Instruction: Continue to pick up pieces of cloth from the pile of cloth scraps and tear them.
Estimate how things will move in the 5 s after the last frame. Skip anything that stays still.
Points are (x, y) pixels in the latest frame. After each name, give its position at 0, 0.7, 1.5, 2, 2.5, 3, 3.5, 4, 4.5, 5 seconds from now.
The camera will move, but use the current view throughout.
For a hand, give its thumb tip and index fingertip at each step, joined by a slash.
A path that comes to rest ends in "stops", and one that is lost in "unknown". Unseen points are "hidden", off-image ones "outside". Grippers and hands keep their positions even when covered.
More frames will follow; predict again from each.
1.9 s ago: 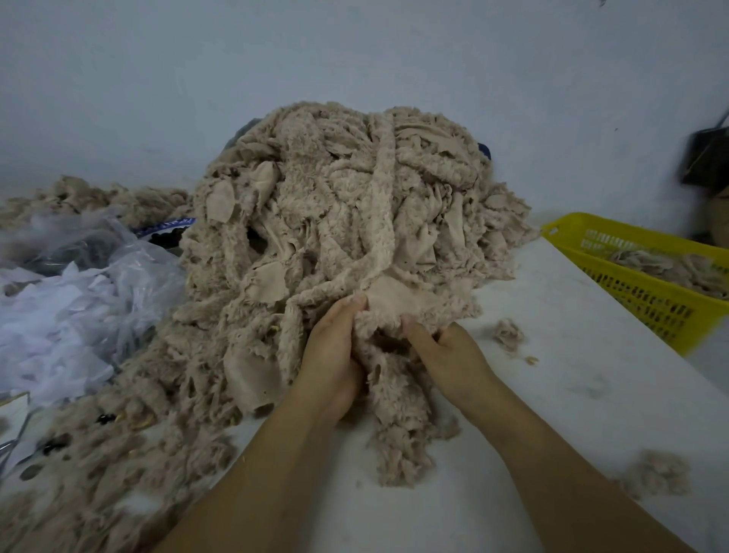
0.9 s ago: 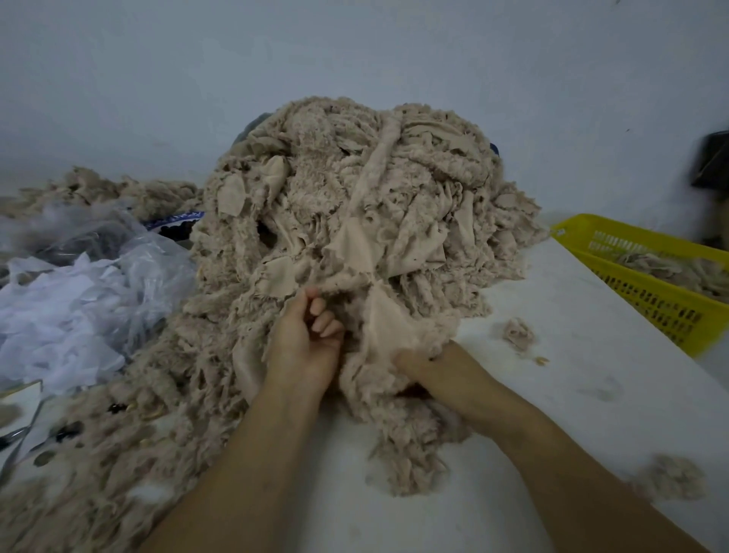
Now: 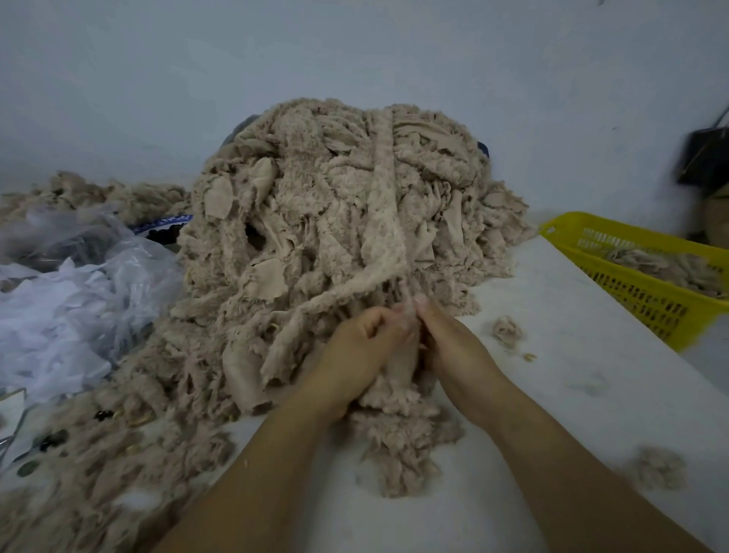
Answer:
beige fuzzy cloth piece: (402, 336) (356, 319) (395, 327) (307, 327) (342, 340) (422, 331) (353, 327) (393, 324) (360, 313) (319, 319)
long beige fuzzy cloth strip: (384, 200) (416, 198) stops
left hand: (408, 317)/(412, 334) (328, 280)/(337, 276) (387, 298)/(408, 315) (305, 284)/(307, 286) (295, 282)/(309, 273) (429, 335)/(431, 329) (324, 275)/(348, 280) (395, 311)/(405, 309) (307, 275)/(314, 283) (288, 269)/(322, 264)
right hand: (412, 297)/(386, 310) (486, 275)/(455, 308) (434, 285)/(438, 334) (472, 280)/(474, 315) (398, 312)/(386, 326) (457, 286)/(435, 288) (398, 339)/(400, 347) (417, 302)/(402, 310) (440, 279)/(427, 283) (389, 325)/(375, 344)

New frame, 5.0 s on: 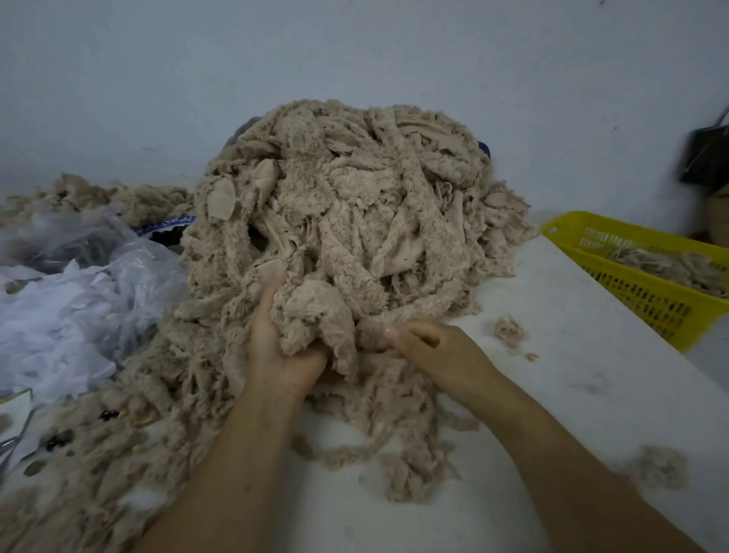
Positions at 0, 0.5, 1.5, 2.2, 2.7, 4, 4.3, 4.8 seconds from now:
beige fuzzy cloth piece: (321, 319) (397, 312) (409, 310) (376, 325) (385, 332) (340, 331) (364, 310) (401, 323)
long beige fuzzy cloth strip: (420, 200) (420, 200) (420, 200) (375, 206) (369, 207) (355, 205) (372, 207) (395, 209)
left hand: (290, 269)/(325, 265) (369, 287)/(396, 309) (397, 310)/(410, 313) (349, 277)/(374, 276) (358, 288)/(342, 320) (313, 281)/(333, 314) (364, 300)/(382, 314) (408, 298)/(429, 317)
right hand: (391, 325)/(377, 344) (424, 285)/(400, 287) (421, 292)/(400, 313) (370, 342)/(392, 380) (429, 287)/(441, 337) (461, 291)/(457, 327) (398, 309)/(391, 295) (406, 309)/(415, 329)

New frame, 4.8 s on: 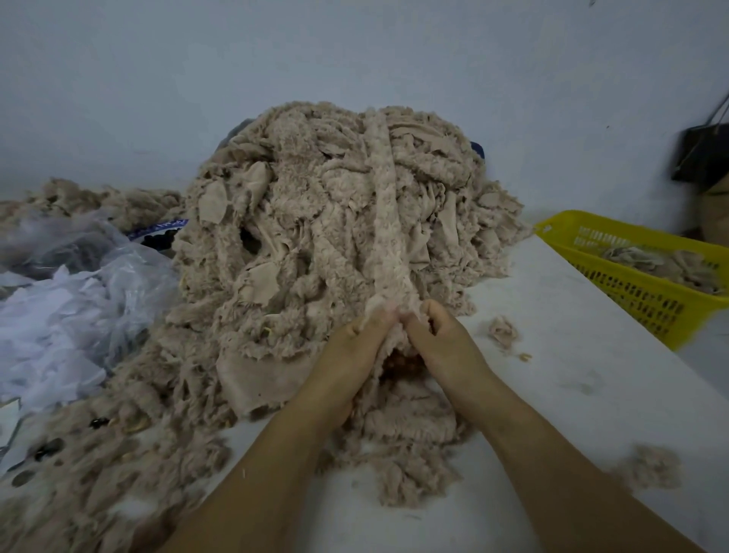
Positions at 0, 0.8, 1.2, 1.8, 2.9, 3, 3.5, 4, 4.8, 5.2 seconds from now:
beige fuzzy cloth piece: (393, 325) (400, 336) (385, 339) (335, 331) (363, 352) (361, 356) (401, 322) (348, 345) (395, 308) (387, 331)
long beige fuzzy cloth strip: (386, 211) (383, 210) (388, 210) (361, 210) (364, 223) (351, 223) (337, 224) stops
left hand: (400, 300)/(421, 319) (398, 329)/(379, 341) (384, 305)/(401, 304) (311, 290)/(336, 288) (358, 290)/(375, 306) (332, 304)/(351, 302) (394, 300)/(415, 329) (321, 281)/(342, 285) (385, 311)/(393, 330) (411, 334)/(425, 347)
right hand: (399, 311)/(407, 330) (407, 299)/(384, 300) (400, 315)/(400, 295) (430, 294)/(438, 325) (360, 341)/(358, 368) (363, 338)/(348, 357) (423, 297)/(407, 296) (374, 320)/(357, 310) (449, 277)/(462, 317) (380, 318)/(363, 325)

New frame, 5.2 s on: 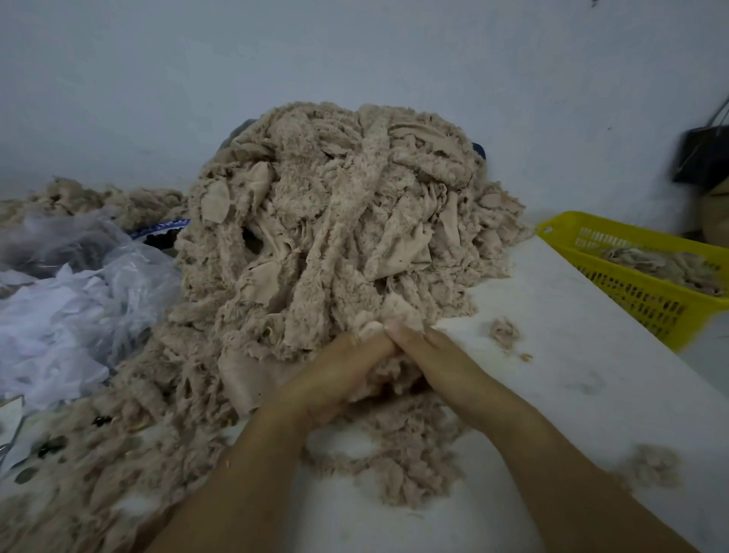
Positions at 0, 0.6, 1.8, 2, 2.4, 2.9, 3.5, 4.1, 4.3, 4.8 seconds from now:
beige fuzzy cloth piece: (390, 331) (576, 252) hidden hidden hidden hidden hidden hidden hidden hidden
long beige fuzzy cloth strip: (341, 225) (341, 225) (403, 283) (400, 283) (384, 295) (386, 296) (394, 308) (392, 314) (380, 315) (360, 312)
left hand: (414, 334)/(427, 347) (306, 284)/(314, 285) (375, 287)/(394, 297) (402, 308)/(401, 317) (350, 298)/(369, 303) (356, 303)/(371, 304) (388, 340)/(402, 317) (390, 308)/(410, 314) (358, 294)/(382, 305) (339, 286)/(357, 292)
right hand: (383, 318)/(365, 325) (561, 270)/(498, 277) (417, 291)/(401, 304) (403, 308)/(391, 319) (415, 297)/(413, 337) (365, 330)/(364, 325) (415, 297)/(405, 324) (391, 306)/(395, 329) (392, 304)/(403, 342) (455, 276)/(432, 332)

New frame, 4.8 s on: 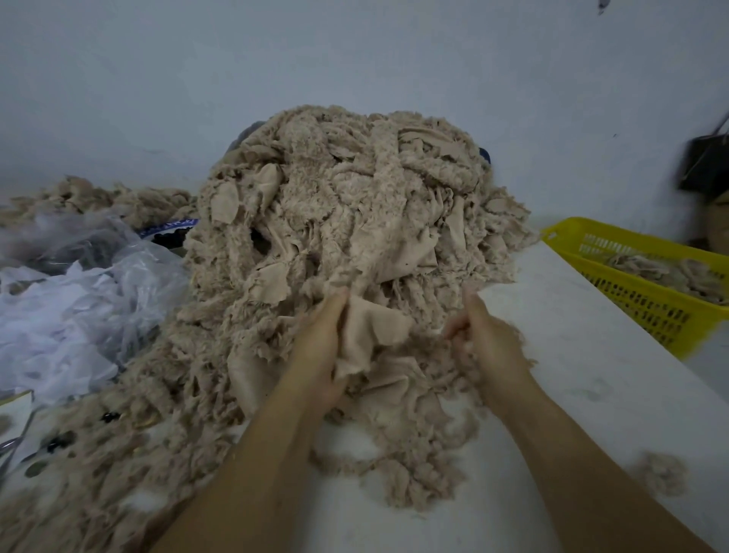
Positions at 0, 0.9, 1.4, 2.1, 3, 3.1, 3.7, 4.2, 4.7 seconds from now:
long beige fuzzy cloth strip: (367, 314) (371, 326) (395, 334) (379, 349) (400, 351) (402, 352) (376, 371) (396, 383) (379, 382)
left hand: (347, 288)/(364, 294) (373, 304)/(392, 313) (409, 340)/(406, 368) (360, 294)/(382, 301) (409, 305)/(417, 310) (427, 324)/(431, 326) (352, 287)/(372, 298) (420, 313)/(429, 322) (369, 282)/(394, 311)
right hand: (462, 280)/(438, 335) (373, 351)/(396, 392) (391, 319)/(398, 335) (419, 319)/(423, 336) (409, 301)/(391, 323) (412, 308)/(403, 319) (440, 293)/(438, 301) (419, 299)/(419, 330) (415, 296)/(385, 313)

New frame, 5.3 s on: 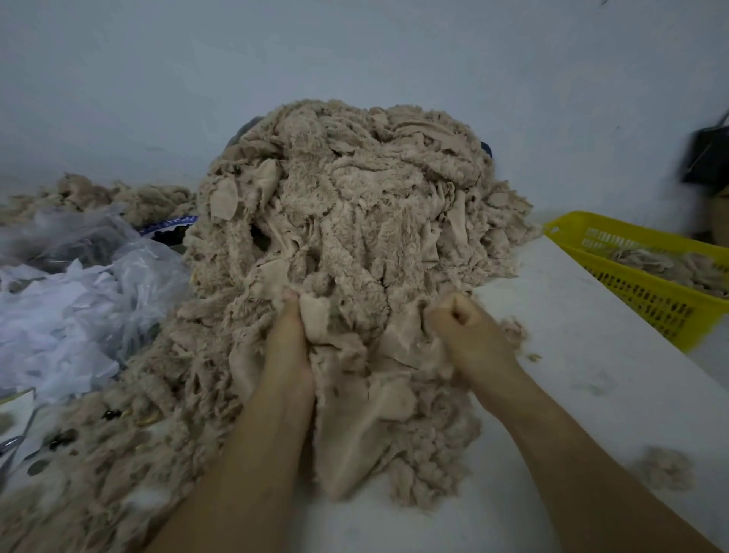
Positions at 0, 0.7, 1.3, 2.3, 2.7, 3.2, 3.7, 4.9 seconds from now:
long beige fuzzy cloth strip: (347, 388) (388, 325) (396, 329) (404, 312) (393, 318) (402, 347) (408, 308) (402, 331)
left hand: (294, 287)/(329, 299) (366, 287)/(387, 281) (387, 290)/(411, 293) (362, 296)/(372, 310) (353, 286)/(394, 302) (396, 334)/(412, 331) (353, 303)/(370, 309) (396, 307)/(409, 306)
right hand: (422, 304)/(436, 327) (435, 289)/(427, 295) (397, 329)/(399, 323) (447, 295)/(434, 295) (434, 301)/(420, 308) (415, 295)/(390, 312) (471, 293)/(460, 280) (398, 326)/(391, 306)

